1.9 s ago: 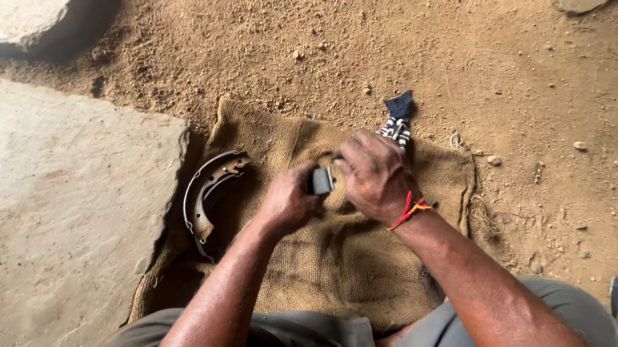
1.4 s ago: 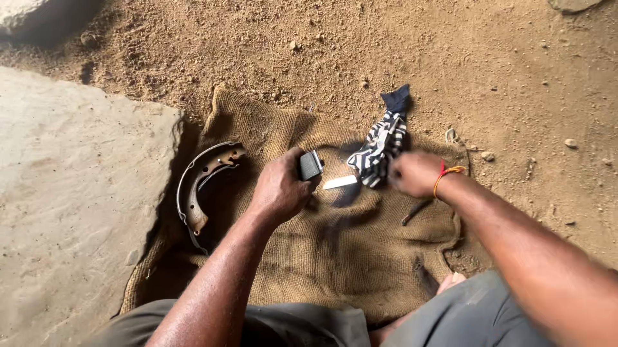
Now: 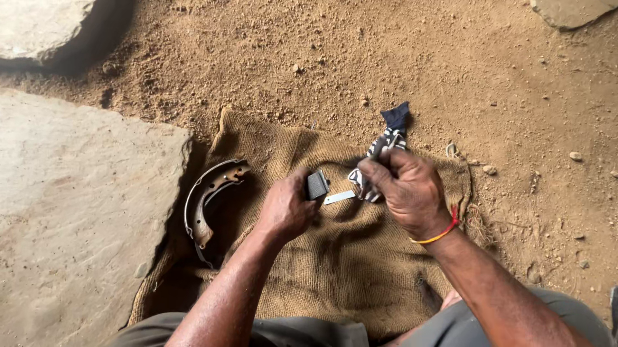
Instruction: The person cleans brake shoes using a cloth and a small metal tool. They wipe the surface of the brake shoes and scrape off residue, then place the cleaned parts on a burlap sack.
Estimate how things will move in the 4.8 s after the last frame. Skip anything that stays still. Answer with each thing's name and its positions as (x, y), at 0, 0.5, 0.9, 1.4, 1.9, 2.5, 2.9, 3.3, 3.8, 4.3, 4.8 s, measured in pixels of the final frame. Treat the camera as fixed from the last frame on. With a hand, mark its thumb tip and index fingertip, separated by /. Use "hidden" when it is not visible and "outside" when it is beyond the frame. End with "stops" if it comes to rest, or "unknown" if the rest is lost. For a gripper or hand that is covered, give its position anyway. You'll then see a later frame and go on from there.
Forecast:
small dark-handled metal scraper: (375, 159) (356, 182) (357, 179) (358, 185) (355, 191) (356, 188) (354, 191) (356, 184) (355, 189) stops
right hand: (364, 169)/(361, 172) (338, 188)/(336, 182) (339, 184)/(337, 180) (334, 190)/(336, 188) (334, 190)/(332, 185) (338, 187)/(338, 182) (332, 185)/(332, 184) (340, 187)/(339, 184) (333, 190)/(337, 189) (331, 192)/(332, 188) (335, 189)/(334, 185)

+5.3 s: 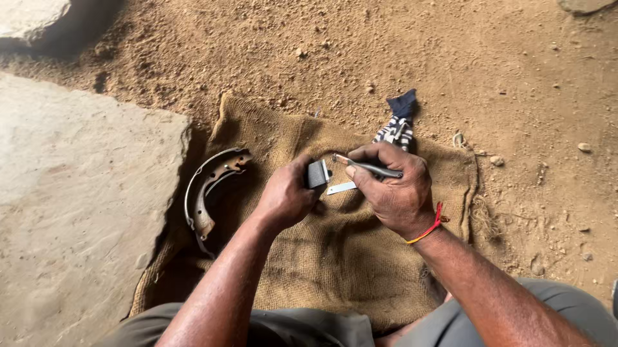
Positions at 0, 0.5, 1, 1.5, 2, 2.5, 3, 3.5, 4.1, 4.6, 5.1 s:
curved brake shoe with grey lining: (317, 175) (312, 174) (318, 176) (296, 168) (317, 184) (346, 173) (314, 172) (319, 174) (321, 174) (323, 177) (315, 174)
small dark-handled metal scraper: (370, 168) (366, 191) (367, 184) (379, 165) (372, 156) (372, 155) (372, 154) (360, 183) (362, 183) (360, 173) (328, 173)
left hand: (323, 185)/(319, 176) (323, 181)/(317, 172) (326, 184)/(322, 174) (314, 162)/(300, 156) (264, 140)/(277, 152) (343, 207)/(328, 151) (310, 180)/(300, 176) (317, 187)/(309, 177) (321, 185)/(314, 177) (317, 186)/(315, 174) (315, 182)/(307, 175)
right hand: (353, 168)/(352, 161) (347, 189)/(348, 191) (350, 186)/(349, 183) (360, 163)/(354, 162) (362, 160)/(352, 148) (377, 153)/(373, 154) (370, 148)/(360, 143) (341, 179)/(339, 175) (347, 176)/(344, 178) (347, 170)/(345, 162) (337, 186)/(330, 175)

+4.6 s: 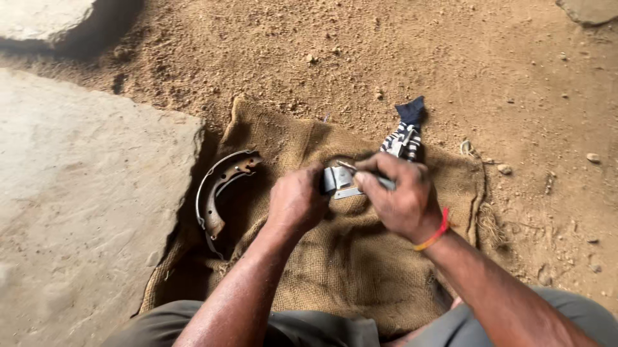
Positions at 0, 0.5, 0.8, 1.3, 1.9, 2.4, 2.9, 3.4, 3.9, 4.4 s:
small dark-handled metal scraper: (370, 175) (338, 175) (343, 171) (343, 169) hidden hidden hidden hidden hidden hidden
left hand: (325, 189)/(323, 176) (324, 184)/(315, 178) (323, 187)/(319, 178) (323, 191)/(320, 181) (333, 210)/(319, 183) (340, 252)/(312, 211) (346, 256)/(316, 211) (342, 257)/(313, 210) (342, 256)/(313, 210) (325, 250)/(310, 207)
right hand: (357, 172)/(355, 165) (346, 189)/(341, 177) (356, 189)/(346, 171) (356, 188)/(348, 172) (360, 168)/(354, 164) (378, 161)/(370, 161) (384, 166)/(376, 165) (379, 168)/(372, 166) (379, 164)/(369, 164) (376, 159)/(370, 159)

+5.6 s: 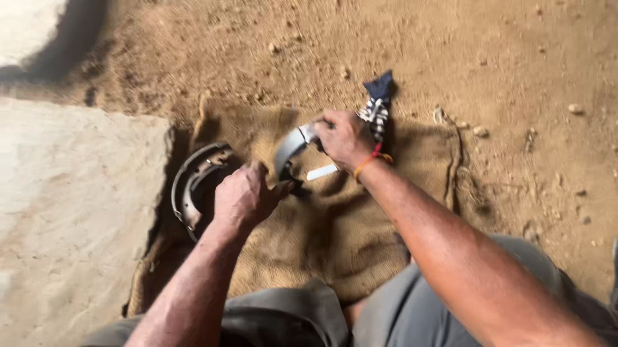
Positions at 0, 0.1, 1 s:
curved brake shoe with grey lining: (291, 147) (292, 147) (286, 162)
left hand: (290, 191)/(260, 179) (299, 178)/(264, 142) (283, 177)/(281, 167)
right hand: (318, 126)/(316, 126) (313, 125)/(312, 126) (311, 166)/(310, 159)

